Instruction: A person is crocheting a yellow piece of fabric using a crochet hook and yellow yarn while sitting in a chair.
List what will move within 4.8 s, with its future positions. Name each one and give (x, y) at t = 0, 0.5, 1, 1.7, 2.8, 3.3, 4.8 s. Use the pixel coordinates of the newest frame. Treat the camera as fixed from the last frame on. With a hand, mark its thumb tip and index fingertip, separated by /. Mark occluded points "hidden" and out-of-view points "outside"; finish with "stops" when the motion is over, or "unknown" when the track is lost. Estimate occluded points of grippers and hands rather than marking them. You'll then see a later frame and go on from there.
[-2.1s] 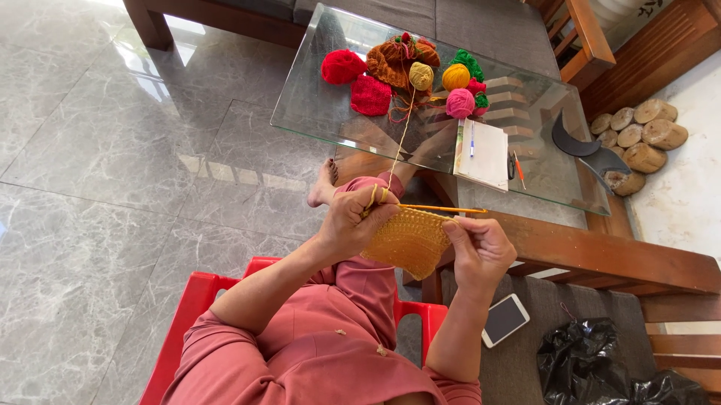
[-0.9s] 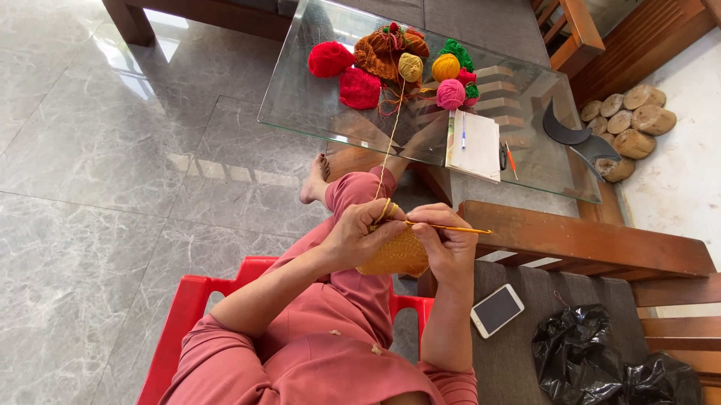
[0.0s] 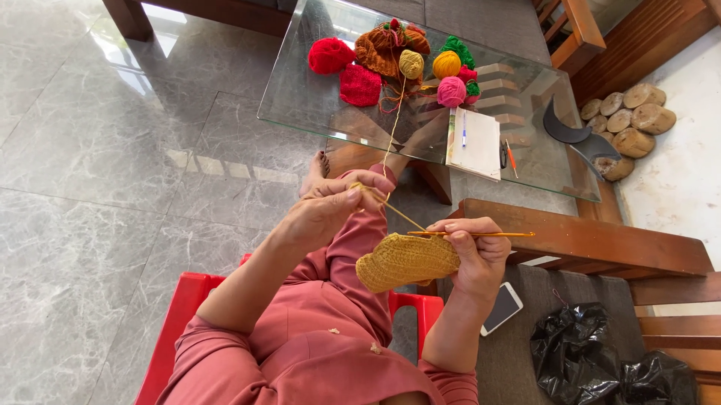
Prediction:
yellow crocheted fabric piece: (407, 260) (398, 237) (389, 256) (395, 253) (376, 265) (399, 252) (377, 265)
orange crochet hook: (471, 234) (438, 252) (456, 237) (466, 241) (449, 282) (463, 254) (460, 248)
left hand: (357, 194)/(374, 208) (410, 236)/(393, 174) (397, 246)/(387, 158) (393, 236)/(389, 165) (390, 239)/(389, 172) (397, 239)/(390, 179) (388, 239)/(398, 190)
right hand: (455, 232)/(451, 230) (423, 235)/(427, 231) (455, 237)/(443, 233) (462, 241)/(451, 238) (432, 276)/(430, 261) (453, 257)/(447, 248) (462, 253)/(449, 248)

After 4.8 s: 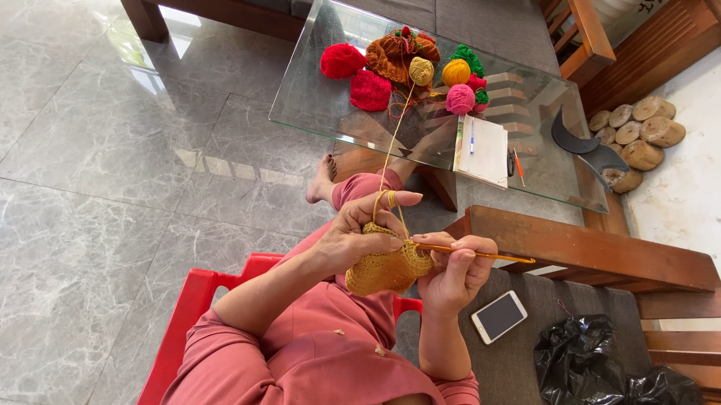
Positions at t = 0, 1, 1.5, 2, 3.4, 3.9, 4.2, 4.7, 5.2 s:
yellow crocheted fabric piece: (388, 267) (390, 237) (386, 265) (386, 267) (408, 262) (421, 264) (409, 260) (396, 266) (390, 278)
orange crochet hook: (471, 253) (435, 254) (481, 264) (485, 260) (472, 252) (488, 254) (473, 260) (463, 266) (464, 260)
left hand: (399, 242)/(411, 193) (418, 252)/(417, 190) (404, 243)/(415, 194) (408, 258)/(424, 201) (402, 239)/(407, 202) (385, 223)/(370, 226) (391, 219)/(406, 182) (418, 256)/(388, 155) (416, 263)/(400, 160)
right hand: (473, 258)/(459, 253) (421, 250)/(425, 243) (469, 263)/(460, 254) (480, 260)/(469, 252) (455, 242)/(455, 238) (474, 244)/(472, 239) (455, 246)/(457, 240) (449, 261)/(446, 252) (458, 259)/(453, 252)

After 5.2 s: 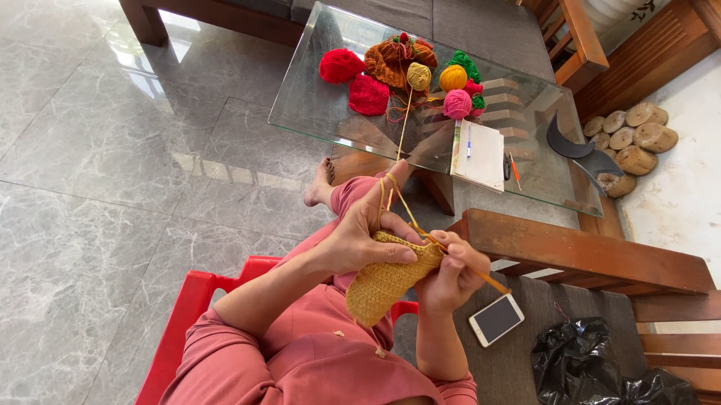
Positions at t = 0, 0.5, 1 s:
yellow crocheted fabric piece: (389, 279) (382, 266) (398, 246)
orange crochet hook: (462, 261) (469, 244) (440, 277)
left hand: (414, 263)/(399, 162) (404, 259)/(396, 158) (405, 239)/(388, 156)
right hand: (455, 259)/(451, 253) (478, 247)/(464, 244) (422, 260)/(427, 255)

